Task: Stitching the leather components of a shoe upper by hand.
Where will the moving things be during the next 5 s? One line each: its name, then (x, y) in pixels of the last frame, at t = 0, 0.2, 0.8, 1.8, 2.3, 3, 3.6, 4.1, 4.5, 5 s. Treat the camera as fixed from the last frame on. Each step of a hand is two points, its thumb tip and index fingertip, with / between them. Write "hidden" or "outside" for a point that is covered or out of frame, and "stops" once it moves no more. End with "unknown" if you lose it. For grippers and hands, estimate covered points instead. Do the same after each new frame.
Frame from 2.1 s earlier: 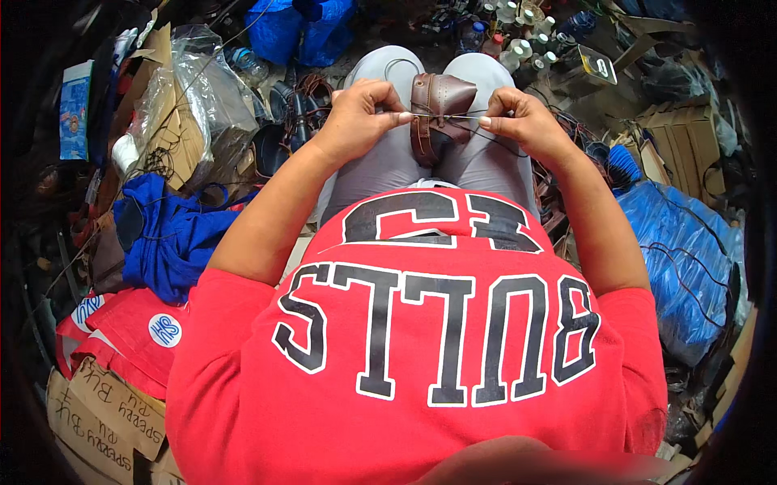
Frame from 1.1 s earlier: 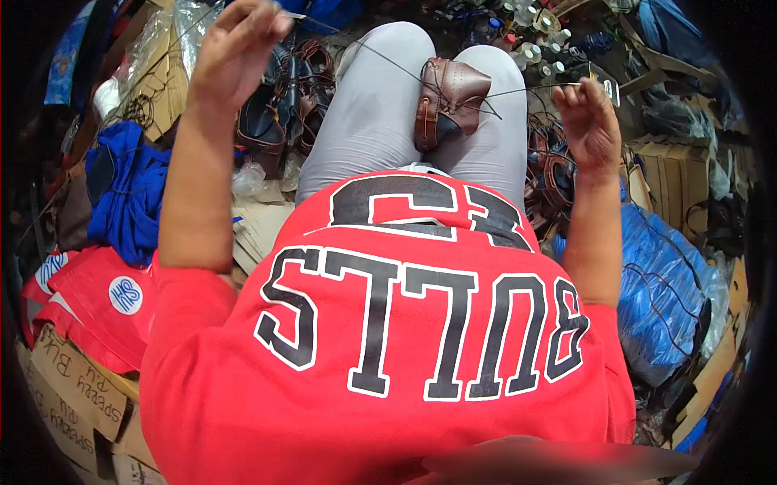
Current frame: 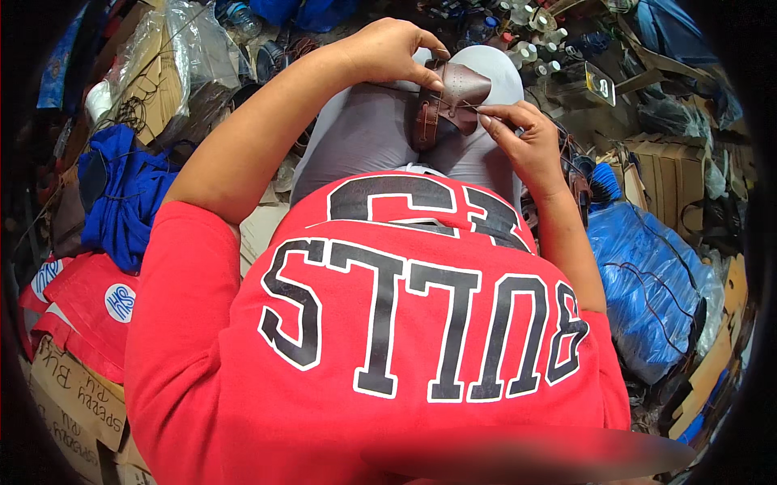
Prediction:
metal stitching needle: hidden hidden hidden (433, 99) (441, 105) (440, 100) (431, 98) (440, 98) (464, 107) (514, 92)
metal stitching needle: (470, 108) (467, 106) (462, 106) (459, 108) (458, 109) (455, 105) (452, 103) (451, 102) (429, 96) (364, 49)
dark stitching thread: (395, 90) (394, 89) (390, 92) (414, 98) (475, 134) (403, 107) (408, 109) (363, 52) (485, 145) (389, 104)
left hand: (436, 91)/(444, 56) (432, 88)/(439, 56) (436, 91)/(450, 56) (413, 93)/(424, 89) (420, 100)/(432, 101) (417, 95)/(433, 92) (418, 102)/(424, 90) (431, 98)/(430, 86) (414, 94)/(424, 87) (343, 86)/(356, 86)
right hand: (486, 124)/(482, 113) (484, 118)/(481, 108) (480, 118)/(473, 107) (484, 121)/(466, 108) (477, 122)/(464, 108) (483, 125)/(461, 104) (459, 119)/(455, 98) (454, 105)/(457, 104) (475, 114)/(477, 111) (510, 126)/(501, 120)

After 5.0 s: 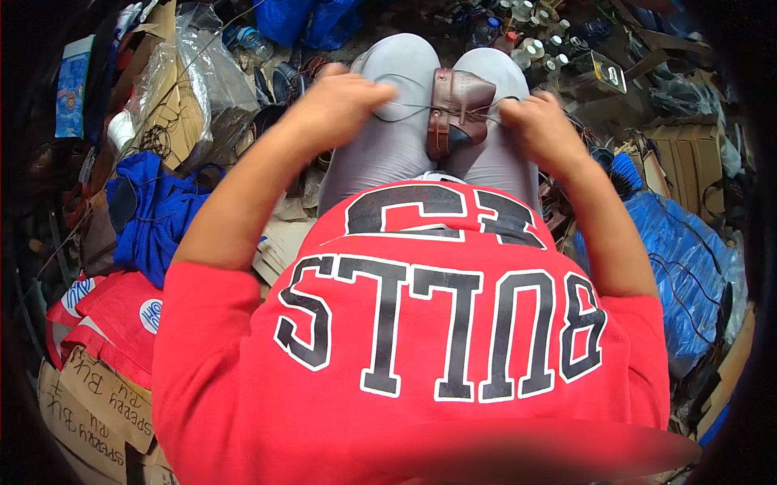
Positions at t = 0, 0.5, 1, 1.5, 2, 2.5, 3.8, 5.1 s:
metal stitching needle: (520, 92) (568, 74) (522, 90) (476, 109) (474, 106) (471, 109) (464, 109) (459, 104)
metal stitching needle: (370, 67) (287, 35) hidden hidden hidden hidden (443, 105) (444, 102)
dark stitching thread: (402, 116) (390, 77) (391, 95) (400, 100) (400, 101) (403, 99) (416, 132) (417, 126)
left hand: (356, 103)/(368, 102) (253, 22)/(272, 22) (241, 54)/(245, 51) (439, 95)/(444, 63) (440, 96)/(444, 65) (446, 97)/(460, 64) (420, 99)/(431, 97) (431, 99)/(444, 97)
right hand: (522, 126)/(512, 121) (595, 63)/(576, 68) (630, 142)/(621, 138) (495, 121)/(491, 110) (494, 116)/(488, 107) (492, 116)/(482, 106) (503, 123)/(471, 107) (488, 121)/(464, 102)

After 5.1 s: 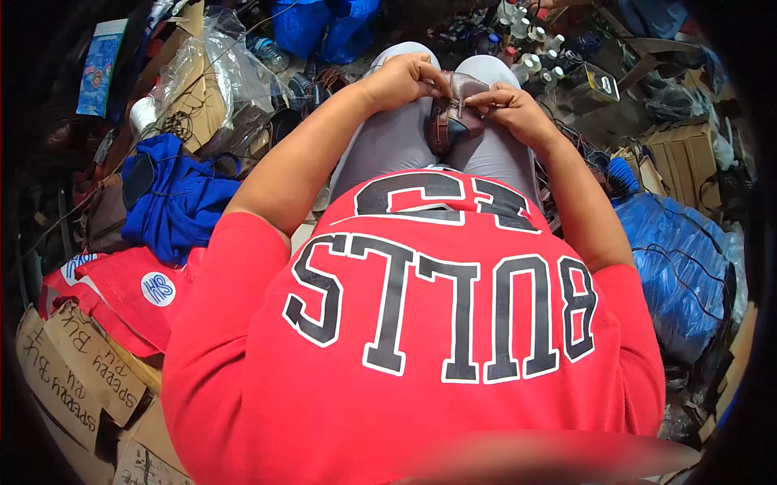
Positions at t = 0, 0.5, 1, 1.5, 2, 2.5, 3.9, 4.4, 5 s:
metal stitching needle: (463, 103) (469, 105) (459, 103) (437, 99) (386, 91) (333, 87) hidden hidden hidden
metal stitching needle: (449, 99) (445, 100) (443, 102) (473, 103) (523, 104) (569, 109) hidden (485, 112) (479, 111)
dark stitching thread: (425, 121) (423, 122) (369, 75) (501, 128) (379, 80) (404, 92) (420, 110) stops
left hand: (437, 97)/(449, 94) (429, 103)/(439, 98) (434, 108)/(435, 97) (426, 102)/(424, 94) (422, 113)/(440, 110) (325, 86)/(327, 84) (457, 106)/(468, 77) unknown
right hand: (489, 118)/(467, 101) (480, 115)/(470, 101) (461, 112)/(459, 103) (480, 106)/(484, 106) (474, 117)/(470, 118) (568, 106)/(565, 109) (509, 110)/(498, 92) (500, 117)/(497, 113) (500, 111)/(486, 107)

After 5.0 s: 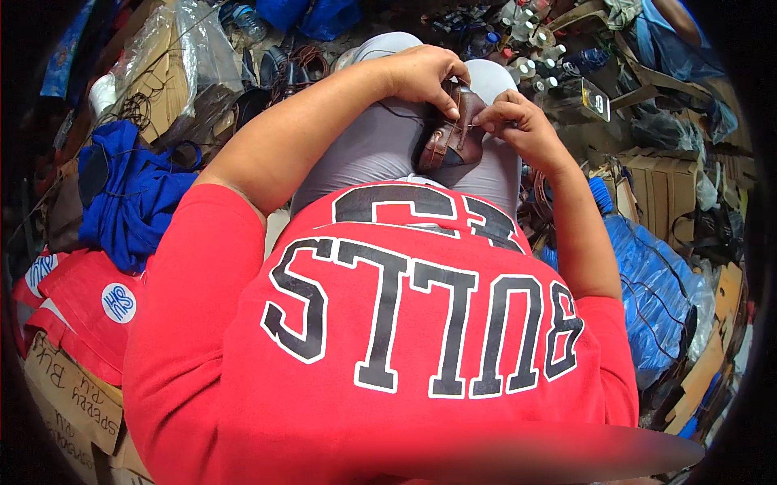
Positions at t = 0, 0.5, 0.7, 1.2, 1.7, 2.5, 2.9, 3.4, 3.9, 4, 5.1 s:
metal stitching needle: hidden hidden hidden (439, 124) (442, 124) (441, 122) (440, 122) (435, 118) (463, 122) stops
metal stitching needle: (470, 125) (460, 126) (452, 127) (457, 126) (457, 126) (453, 124) (455, 124) (453, 117) hidden hidden hidden
dark stitching thread: (401, 113) (406, 115) (392, 119) (416, 119) (424, 122) (410, 135) (405, 139) (361, 75) (417, 116) (408, 108) (487, 147)
left hand: (446, 116)/(463, 84) (449, 115)/(461, 84) (438, 104)/(457, 81) (415, 118)/(424, 113) (418, 119)/(428, 117) (419, 119)/(429, 117) (412, 123)/(429, 119) (430, 124)/(432, 114) (403, 109)/(405, 106) (376, 104)/(379, 100) (407, 126)/(411, 118)
right hand: (492, 129)/(478, 122) (473, 133)/(476, 126) (474, 145)/(469, 132) (490, 139)/(466, 127) (489, 137)/(465, 125) (483, 137)/(460, 121) (479, 138)/(462, 123) (453, 125)/(454, 115) (474, 124)/(480, 124) (476, 123)/(482, 124) (478, 126)/(476, 122)

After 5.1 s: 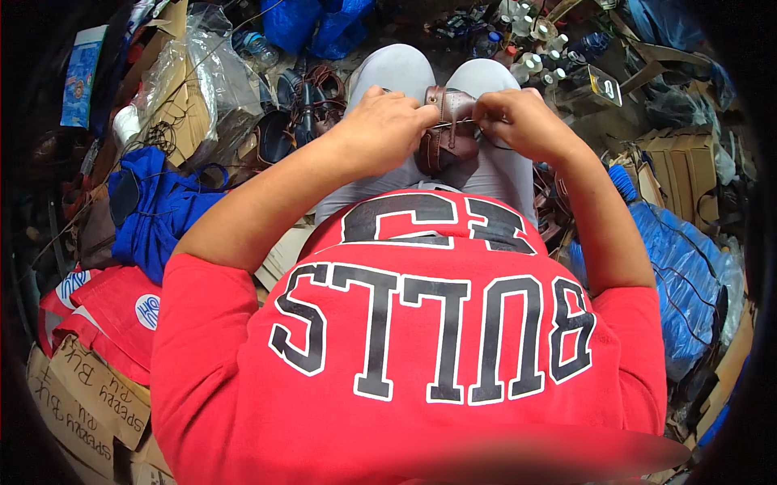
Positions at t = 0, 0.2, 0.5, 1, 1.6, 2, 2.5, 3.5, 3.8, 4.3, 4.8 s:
brown leather shoe upper: (448, 129) (451, 127) (450, 130) (453, 128) (453, 128) (455, 134) (472, 128) (466, 132) stops
metal stitching needle: (465, 120) (477, 113) (496, 103) (531, 86) hidden hidden hidden (490, 125) (483, 126) (474, 128) (472, 127)
metal stitching needle: hidden hidden hidden (378, 65) hidden hidden hidden hidden hidden hidden (453, 126)
dark stitching thread: (495, 143) (373, 96) (473, 141) (414, 88) (391, 111) (394, 121) (419, 120) stops
left hand: (416, 132)/(418, 124) (425, 131)/(433, 124) (413, 133)/(431, 131) (346, 47)/(356, 53) (298, 61)/(305, 55) (438, 118)/(461, 88) (467, 114)/(474, 88) (465, 118)/(476, 90) (465, 118)/(476, 90) (457, 100)/(468, 64) (430, 120)/(439, 116)
right hand: (485, 124)/(483, 120) (481, 127)/(472, 123) (489, 133)/(479, 134) (576, 79)/(565, 77) (587, 122)/(581, 118) (491, 120)/(479, 100) (516, 122)/(505, 98) (510, 132)/(503, 126) (506, 132)/(495, 123) (485, 141)/(485, 127) (512, 136)/(482, 123)

